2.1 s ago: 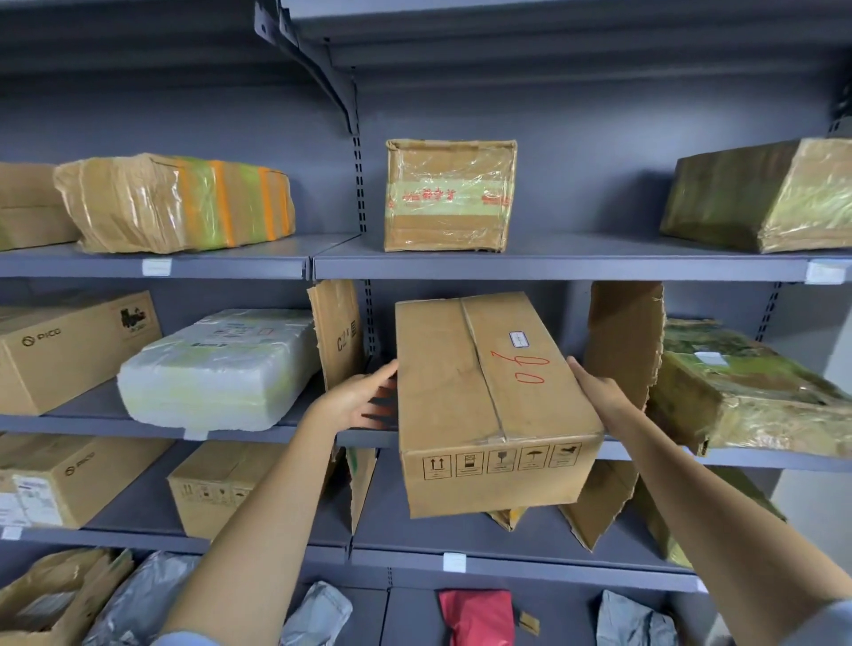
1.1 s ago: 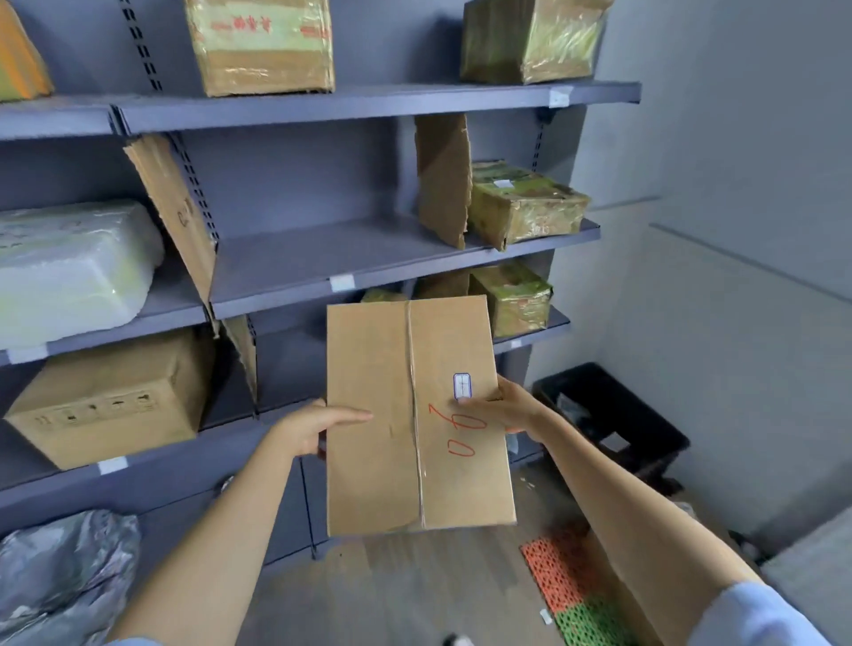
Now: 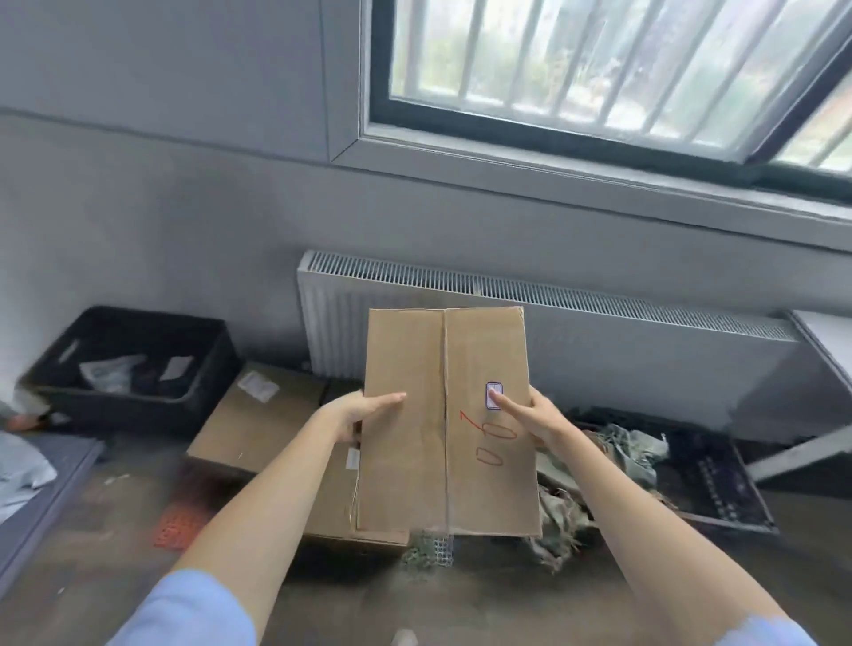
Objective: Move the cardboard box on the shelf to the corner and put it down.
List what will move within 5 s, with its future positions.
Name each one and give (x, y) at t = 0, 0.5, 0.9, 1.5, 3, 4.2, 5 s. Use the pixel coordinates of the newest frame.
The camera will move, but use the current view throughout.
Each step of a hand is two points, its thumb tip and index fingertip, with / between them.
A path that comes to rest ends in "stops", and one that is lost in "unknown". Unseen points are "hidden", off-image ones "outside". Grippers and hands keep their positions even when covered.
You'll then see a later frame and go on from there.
cardboard box with red 90 and small sticker: (447, 421) (364, 436) (353, 456) (341, 448) (385, 395) stops
left hand: (410, 394)/(388, 401) (335, 385)/(304, 397) (330, 402)/(313, 414) (346, 454)/(319, 471) (218, 384)/(221, 386) unknown
right hand: (486, 389)/(493, 379) (399, 390)/(406, 388) (390, 406)/(394, 410) (365, 397)/(367, 395) (335, 331)/(334, 336) unknown

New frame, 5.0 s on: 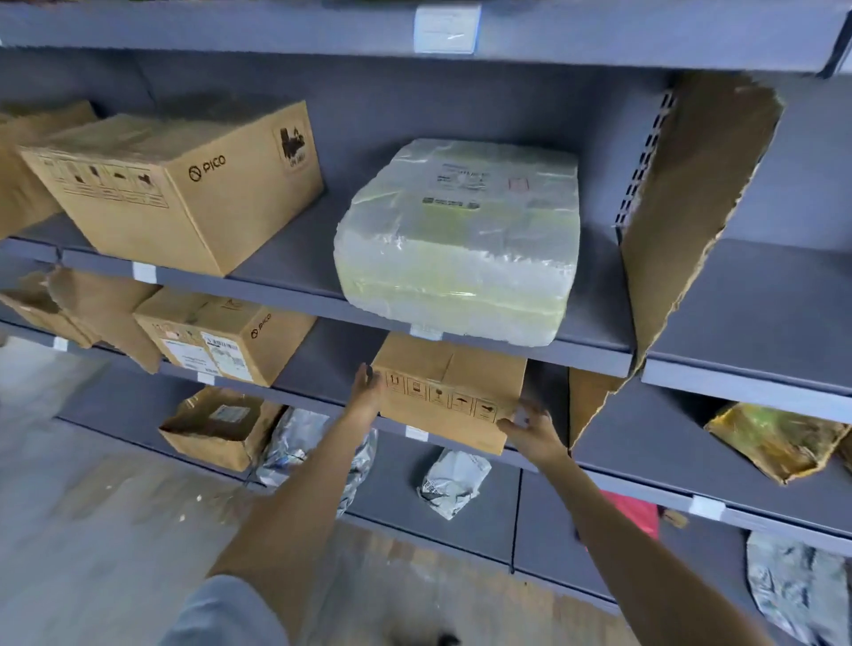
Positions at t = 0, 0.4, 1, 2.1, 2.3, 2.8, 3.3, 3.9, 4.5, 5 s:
cardboard box with white corner label: (449, 389) (446, 396) (429, 436) outside outside hidden hidden outside outside outside
left hand: (379, 369)/(363, 362) (353, 359)/(370, 375) (394, 387)/(384, 396) (437, 642)/(440, 624) outside unknown
right hand: (501, 427)/(505, 406) (525, 401)/(517, 428) (487, 406)/(502, 416) outside/(578, 645) outside unknown

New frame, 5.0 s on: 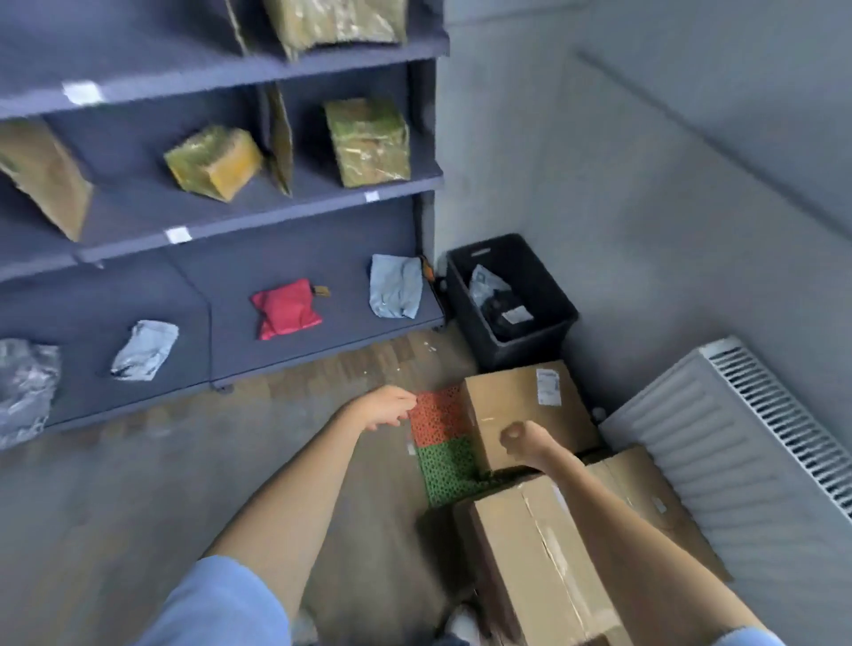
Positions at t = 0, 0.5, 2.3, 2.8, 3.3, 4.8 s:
left hand: (416, 399)/(421, 405) outside outside outside outside (1, 630)/(16, 625)
right hand: (508, 437)/(507, 442) (7, 403)/(31, 411) outside outside outside outside

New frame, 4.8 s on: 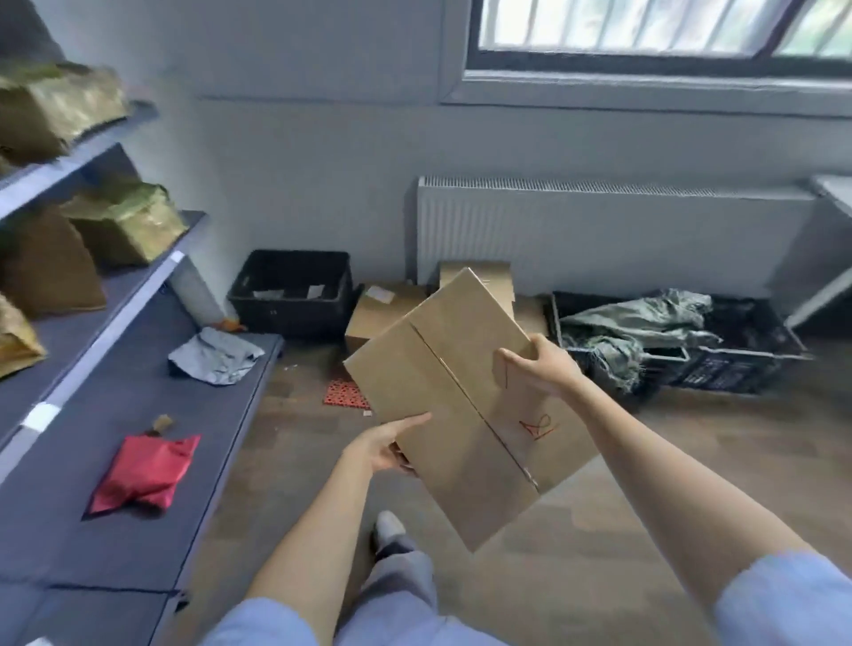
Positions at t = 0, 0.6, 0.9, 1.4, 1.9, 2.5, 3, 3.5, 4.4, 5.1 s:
cardboard box with red 18: (469, 406) (470, 265) (417, 254) (381, 279) (383, 287) (390, 277) stops
left hand: (433, 421)/(431, 431) (440, 239)/(420, 257) (396, 227)/(377, 236) (358, 260)/(350, 270) (375, 295)/(370, 308) (392, 289)/(390, 295) (310, 340)/(306, 344) outside unknown
right hand: (498, 348)/(518, 345) (500, 233)/(513, 245) (447, 231)/(453, 239) (402, 270)/(409, 279) (393, 264)/(398, 263) (400, 278)/(398, 273) (337, 300)/(330, 300) (59, 465)/(37, 477) unknown

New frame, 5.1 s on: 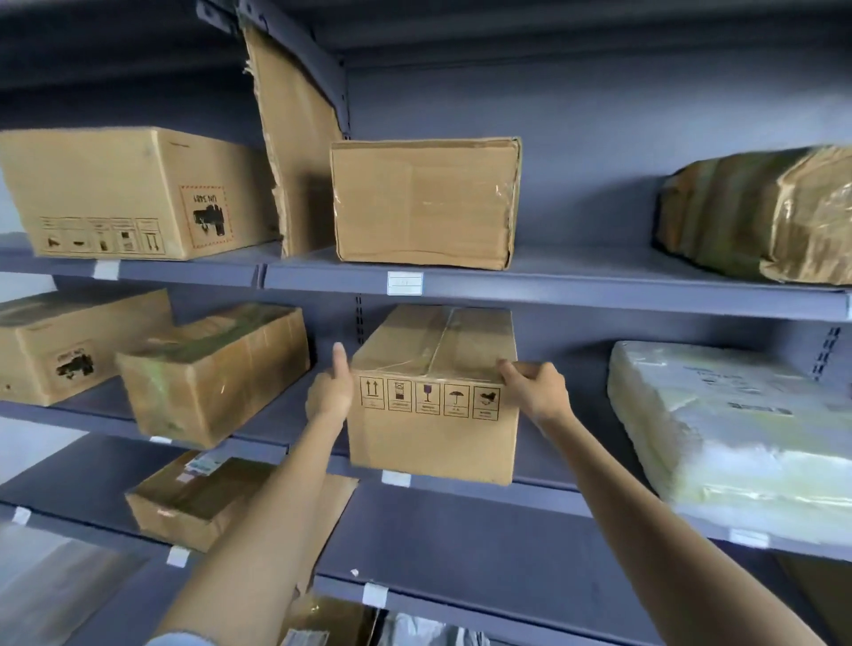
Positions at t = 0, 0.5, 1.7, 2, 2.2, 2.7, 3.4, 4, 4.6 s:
taped PICO cardboard box: (434, 393) (443, 431) outside hidden hidden hidden hidden hidden hidden
left hand: (339, 342)/(347, 376) (374, 370)/(361, 357) outside unknown
right hand: (503, 357)/(508, 393) (500, 372)/(547, 354) outside unknown

